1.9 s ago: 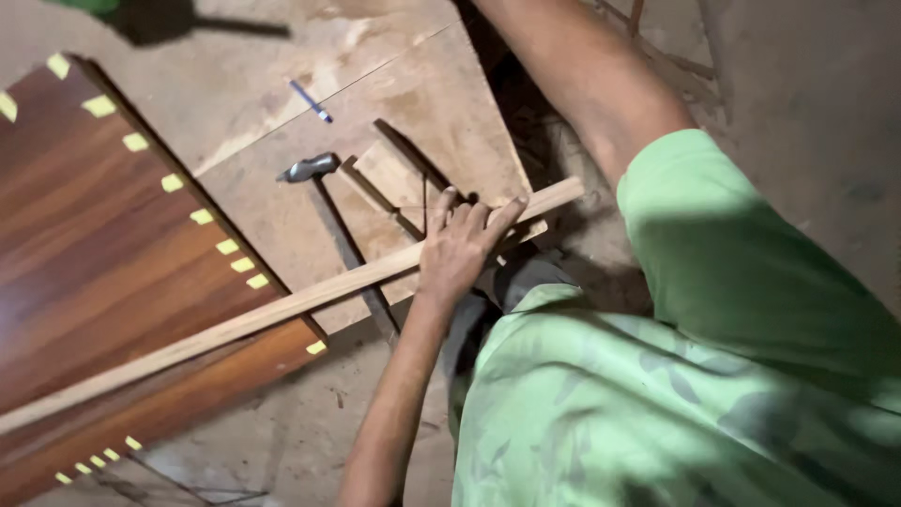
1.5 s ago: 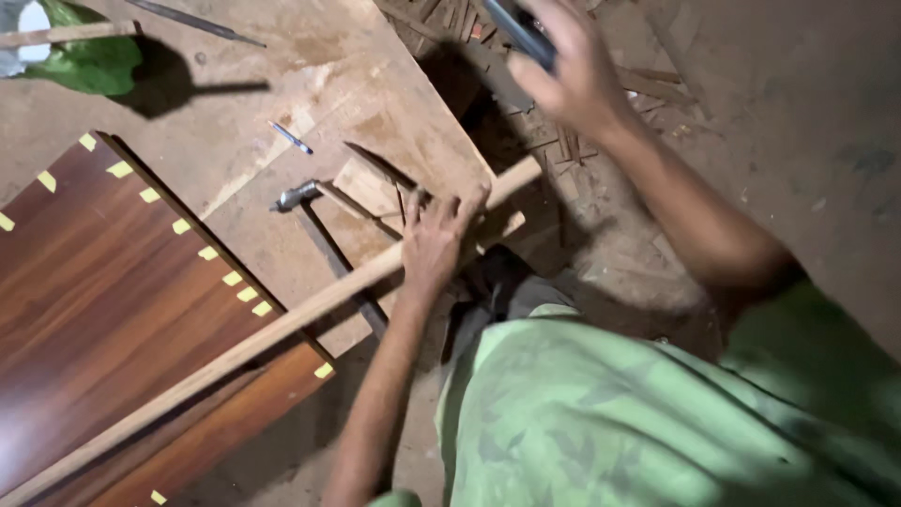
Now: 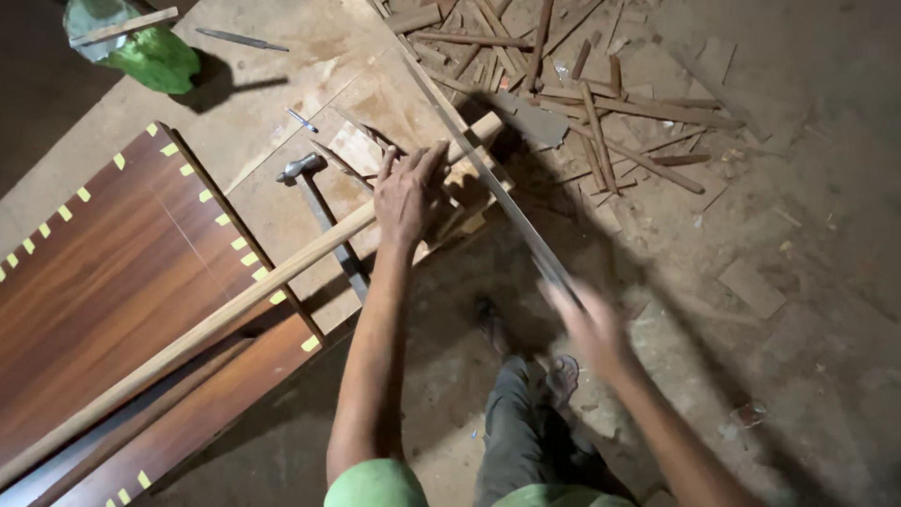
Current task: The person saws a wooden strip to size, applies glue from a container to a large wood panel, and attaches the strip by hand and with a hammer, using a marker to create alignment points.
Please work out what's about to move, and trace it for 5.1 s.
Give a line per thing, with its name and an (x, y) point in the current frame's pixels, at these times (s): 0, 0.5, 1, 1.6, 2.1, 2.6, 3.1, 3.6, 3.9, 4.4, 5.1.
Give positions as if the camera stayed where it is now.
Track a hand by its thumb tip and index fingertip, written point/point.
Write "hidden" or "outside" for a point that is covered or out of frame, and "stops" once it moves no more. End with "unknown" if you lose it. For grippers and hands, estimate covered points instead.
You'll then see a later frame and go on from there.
long pale wooden strip: (260, 292) (248, 297) (252, 292) (248, 288) (244, 290) (246, 286) (247, 287) (235, 289) (248, 282) (245, 284) (232, 295)
hand saw with black handle: (500, 194) (450, 129) (438, 103) (475, 156) (462, 135) (452, 120) (429, 88) (424, 74) (546, 249) (519, 219) (420, 76)
right hand: (557, 290)/(544, 282) (517, 233)/(510, 224) (493, 202)/(488, 198) (543, 264)/(535, 250) (525, 242)/(517, 232) (513, 223)/(508, 214) (489, 197)/(486, 194) (491, 198)/(487, 193) (604, 351)/(596, 332) (581, 316)/(572, 315) (478, 185)/(473, 180)

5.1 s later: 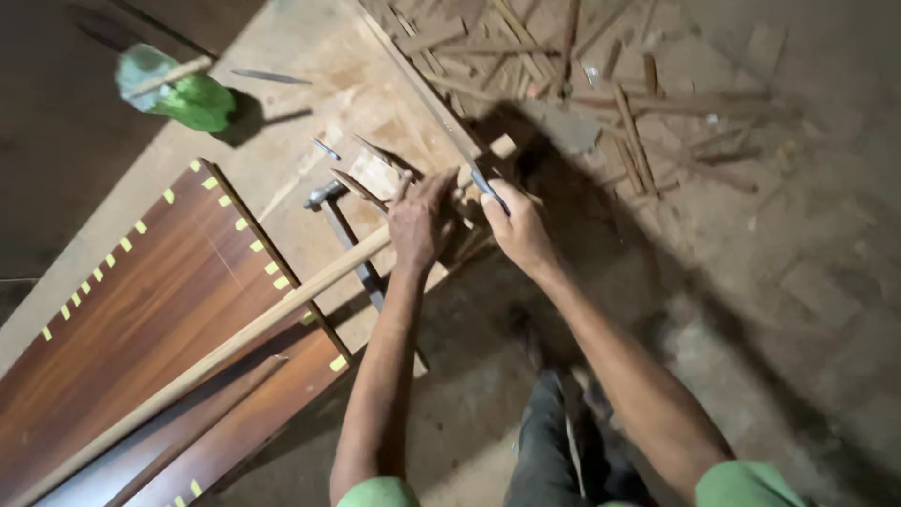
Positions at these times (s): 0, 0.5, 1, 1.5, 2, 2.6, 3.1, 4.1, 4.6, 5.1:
long pale wooden strip: (268, 320) (272, 318) (246, 335) (267, 326) (278, 313) (291, 323) (279, 320) (244, 335) (250, 329) (254, 324)
hand saw with black handle: (429, 106) (440, 118) (567, 164) (652, 254) (609, 232) (604, 214) (528, 186) (462, 152) (498, 196) (532, 237)
left hand: (459, 193)/(453, 168) (458, 197)/(454, 171) (439, 200)/(431, 164) (390, 268)/(379, 250) (395, 261)/(379, 259) (402, 276)/(391, 250) (478, 210)/(468, 184) (461, 197)/(453, 168) (461, 194)/(448, 167) (466, 204)/(455, 172)
right hand: (492, 205)/(488, 199) (494, 208)/(491, 208) (621, 302)/(608, 303) (676, 348)/(688, 332) (639, 332)/(645, 306) (628, 315)/(630, 298) (580, 309)/(571, 304) (525, 248)/(523, 237) (559, 290)/(553, 277) (600, 339)/(591, 326)

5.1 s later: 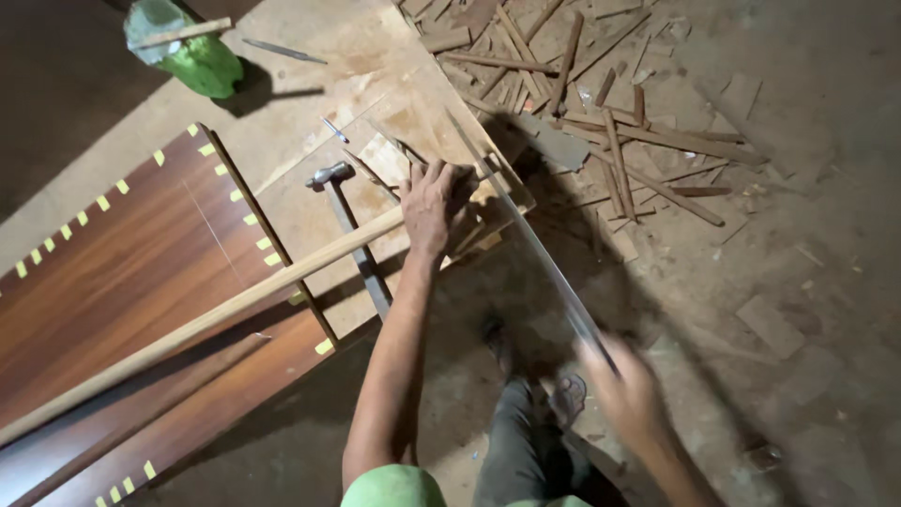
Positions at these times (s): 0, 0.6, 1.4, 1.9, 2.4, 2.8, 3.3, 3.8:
hand saw with black handle: (532, 242) (488, 177) (522, 232) (500, 191) (477, 157) (462, 134) (483, 175) (480, 177)
right hand: (587, 344)/(579, 333) (539, 270)/(535, 256) (573, 335)/(567, 316) (553, 292)/(544, 281) (530, 261)/(528, 247) (512, 233)/(507, 223) (532, 278)/(525, 268) (532, 277)/(528, 269)

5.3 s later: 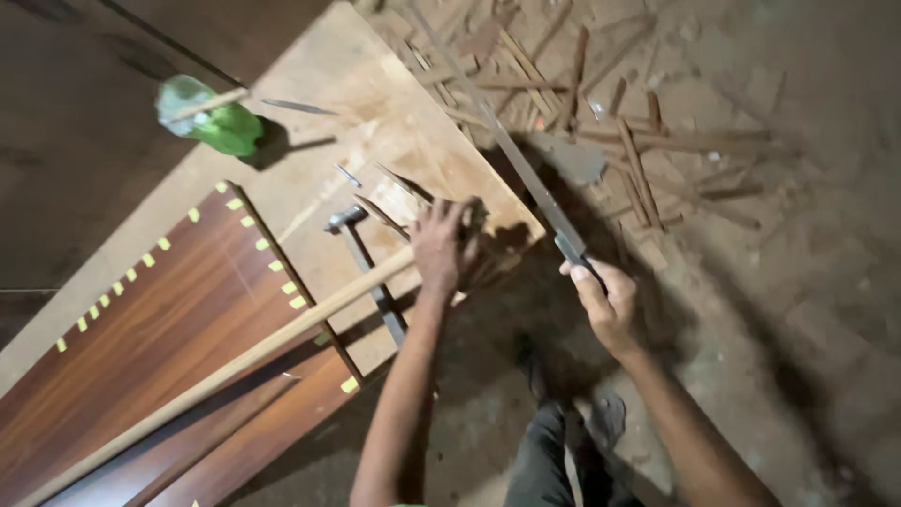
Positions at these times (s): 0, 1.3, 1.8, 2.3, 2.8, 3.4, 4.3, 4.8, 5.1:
long pale wooden strip: (246, 359) (267, 403) (224, 436) (213, 476) (304, 449) (187, 461) (294, 425) (277, 340) (275, 318)
hand saw with black handle: (514, 155) (322, 105) stops
wooden miter box: (401, 208) (429, 230) (406, 154) (434, 246) (443, 240) stops
small blue marker pencil: (348, 176) (348, 176) (348, 176) (348, 176) (348, 176) (348, 176) (348, 176) (348, 176) (366, 161)
left hand: (479, 234)/(474, 201) (557, 278)/(551, 274) (566, 308)/(545, 297) (591, 374)/(569, 353) (671, 410)/(647, 381) (575, 495)/(577, 478) outside (188, 484)/(172, 486) (168, 475)/(156, 473)
right hand: (580, 270)/(569, 266) (424, 246)/(401, 192) (394, 182)/(363, 121) (472, 251)/(461, 217) (365, 498)/(337, 439) outside/(244, 462) (281, 309)/(290, 282) (362, 170)/(350, 148) (367, 169)/(358, 146)

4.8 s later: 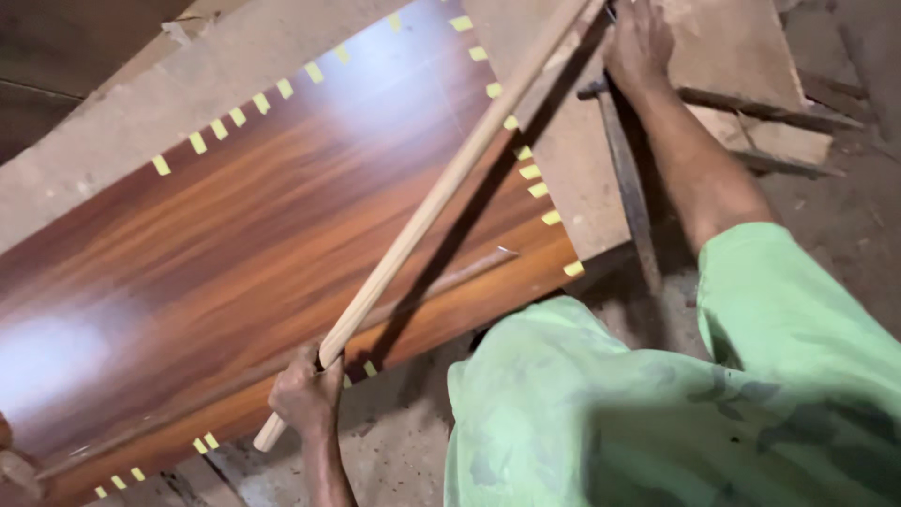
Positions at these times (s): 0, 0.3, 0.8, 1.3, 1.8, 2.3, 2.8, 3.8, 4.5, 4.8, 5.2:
long pale wooden strip: (429, 208) (431, 182) (344, 162) (232, 220) (130, 232) (112, 258) (127, 255) (290, 158) (290, 162) (281, 178) (142, 257)
small blue marker pencil: (610, 11) (615, 8) (445, 186) (133, 399) stops
left hand: (337, 348)/(320, 348) (309, 336)/(296, 333) (202, 298)/(189, 293) (132, 310)/(122, 307) (85, 281)/(62, 263) (38, 319)/(22, 299) (54, 317)/(39, 298) unknown
right hand: (615, 20)/outside (620, 21)/outside (460, 175)/(450, 162) (219, 289)/(192, 277) (176, 210)/(161, 198) (189, 225)/(170, 217) (205, 220)/(190, 216) (185, 252)/(186, 230) (184, 253)/(187, 234) (196, 252)/(193, 234) (257, 208)/(257, 196)

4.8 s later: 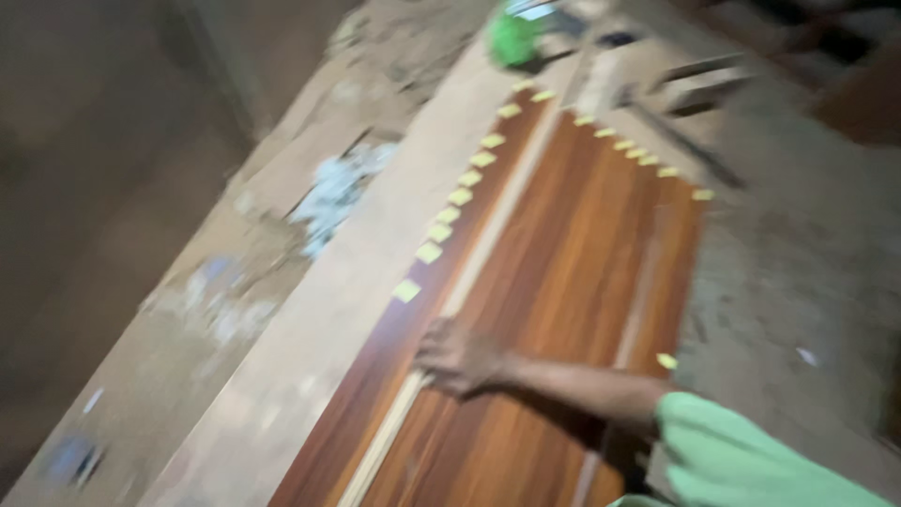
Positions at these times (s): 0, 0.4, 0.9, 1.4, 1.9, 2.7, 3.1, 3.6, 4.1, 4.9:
long pale wooden strip: (479, 256) (351, 456) (352, 448) (351, 431) (405, 475) (676, 436) (645, 353) (741, 288) (678, 224) (682, 193)
left hand: (289, 446)/(277, 438) outside outside outside outside (708, 502)/(691, 498) (710, 394)/(699, 397) (781, 270)/(743, 268) (682, 192)/(658, 193) (709, 111)/(681, 89)
right hand: (429, 385)/(419, 366) (435, 325)/(428, 315) (423, 322)/(415, 314) (409, 344)/(390, 330) (471, 344)/(438, 340) (748, 413)/(731, 428) (766, 426)/(730, 399) (790, 269)/(774, 261) (727, 134)/(722, 119) (685, 108)/(670, 110)

